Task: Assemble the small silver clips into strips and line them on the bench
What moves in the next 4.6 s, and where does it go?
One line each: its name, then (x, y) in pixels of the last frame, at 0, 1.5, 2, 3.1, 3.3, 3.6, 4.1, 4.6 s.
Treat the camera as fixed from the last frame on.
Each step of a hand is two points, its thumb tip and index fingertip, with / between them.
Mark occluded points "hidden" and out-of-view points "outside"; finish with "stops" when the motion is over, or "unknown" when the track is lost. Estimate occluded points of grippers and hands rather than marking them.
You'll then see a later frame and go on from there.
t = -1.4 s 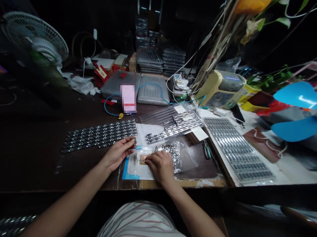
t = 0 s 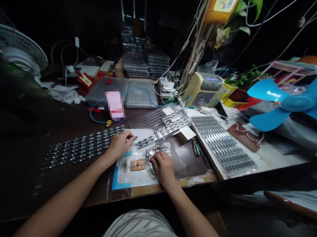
small silver and black clip: (135, 138) (134, 161) (134, 159) hidden hidden (118, 146) hidden hidden
left hand: (134, 138)/(135, 138) (134, 161)/(136, 159) (133, 160)/(134, 158) (144, 164)/(145, 162) (143, 163)/(145, 162) (118, 147)/(119, 146) (128, 144)/(128, 144) (130, 144)/(132, 142)
right hand: (152, 158)/(151, 158) (141, 162)/(142, 162) (150, 163)/(149, 152) (156, 159)/(153, 159) (154, 158)/(151, 156) (141, 163)/(142, 164) (138, 163)/(137, 161) (154, 163)/(153, 160)

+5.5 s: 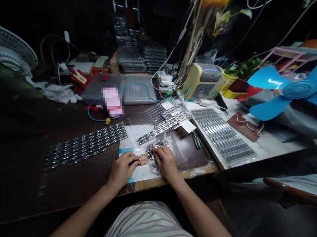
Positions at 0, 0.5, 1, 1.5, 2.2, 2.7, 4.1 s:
small silver and black clip: (140, 159) (137, 156) (135, 156) hidden hidden (118, 143) hidden
left hand: (139, 160)/(141, 159) (135, 155)/(138, 154) (134, 155)/(137, 154) (145, 160)/(147, 158) (146, 161)/(147, 159) (119, 144)/(119, 143) (128, 159)/(129, 157)
right hand: (156, 153)/(152, 151) (138, 160)/(139, 159) (148, 155)/(145, 147) (154, 152)/(151, 150) (154, 152)/(151, 150) (150, 154)/(149, 154) (167, 143)/(167, 142)

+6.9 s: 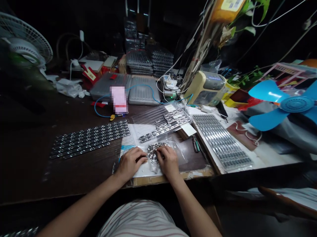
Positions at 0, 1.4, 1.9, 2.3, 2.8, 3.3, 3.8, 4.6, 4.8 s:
small silver and black clip: hidden (134, 150) (140, 156) (140, 157) (116, 139) hidden hidden hidden hidden
small silver and black clip: hidden hidden hidden hidden hidden hidden (131, 140) (139, 155) (139, 155)
left hand: (146, 156)/(148, 155) (134, 151)/(136, 150) (139, 157)/(141, 155) (139, 157)/(141, 156) (114, 140)/(116, 138) (135, 137)/(135, 137) (131, 140)/(134, 138) (137, 155)/(141, 153) (144, 156)/(147, 154)
right hand: (158, 151)/(156, 150) (139, 157)/(138, 156) (152, 151)/(152, 151) (154, 151)/(151, 150) (148, 153)/(147, 154) (141, 156)/(140, 154) (153, 152)/(152, 151) stops

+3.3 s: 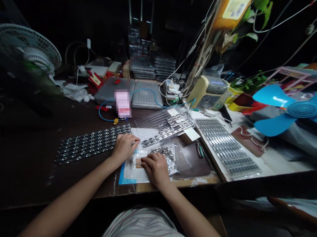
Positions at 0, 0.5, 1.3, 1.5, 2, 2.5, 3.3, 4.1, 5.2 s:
small silver and black clip: hidden (134, 145) (143, 161) (142, 160) (140, 159) (138, 157) (136, 158) (140, 162) (140, 161)
left hand: (138, 142)/(139, 142) (135, 145)/(138, 143) (141, 160)/(144, 159) (148, 162)/(150, 159) (148, 163)/(151, 161) (138, 157)/(140, 155) (135, 157)/(138, 156) (138, 161)/(141, 160) (139, 162)/(141, 160)
right hand: (144, 161)/(143, 159) (156, 157)/(155, 157) (157, 157)/(154, 155) (157, 157)/(155, 155) (156, 157)/(154, 155) (148, 161)/(147, 160) (142, 161)/(142, 162) (157, 159)/(155, 154) (145, 162)/(145, 162)

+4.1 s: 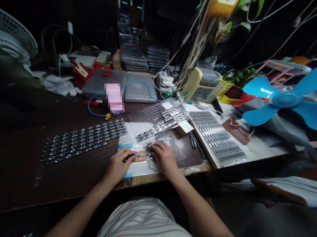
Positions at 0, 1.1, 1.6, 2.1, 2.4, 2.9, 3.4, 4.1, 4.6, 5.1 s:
small silver and black clip: (136, 155) (135, 154) (135, 155) (135, 154) (135, 153) (134, 153) (138, 155) (140, 156) (133, 150) (115, 138)
left hand: (134, 155)/(137, 153) (134, 155)/(136, 154) (134, 155)/(136, 153) (134, 154)/(136, 154) (133, 154)/(135, 152) (132, 153)/(134, 152) (136, 155)/(138, 153) (138, 156)/(140, 155) (133, 151)/(134, 150) (114, 139)/(115, 138)
right hand: (152, 152)/(150, 147) (140, 155)/(141, 155) (137, 154)/(140, 154) (135, 156)/(137, 155) (138, 155)/(137, 153) (136, 155)/(137, 154) (150, 149)/(150, 147) (154, 148)/(150, 146) (136, 155)/(137, 155) (139, 155)/(137, 152)

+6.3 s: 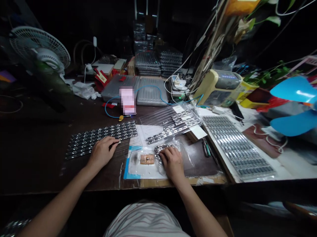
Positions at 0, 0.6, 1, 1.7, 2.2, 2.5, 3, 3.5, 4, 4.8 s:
small silver and black clip: hidden hidden (135, 145) (148, 159) (144, 154) (143, 154) (138, 148) (132, 143) (127, 139) hidden
left hand: (117, 143)/(119, 141) (151, 136)/(151, 137) (136, 145)/(138, 142) (147, 159)/(148, 158) (143, 154)/(145, 154) (143, 153)/(144, 153) (153, 158)/(154, 158) (153, 159)/(154, 159) (126, 139)/(127, 139) (143, 139)/(146, 137)
right hand: (161, 153)/(161, 153) (164, 152)/(161, 152) (163, 152)/(160, 151) (161, 153)/(159, 152) (148, 158)/(149, 158) (153, 155)/(152, 151) (162, 152)/(160, 152) (163, 152)/(160, 150) (148, 158)/(149, 159) (163, 158)/(163, 151)

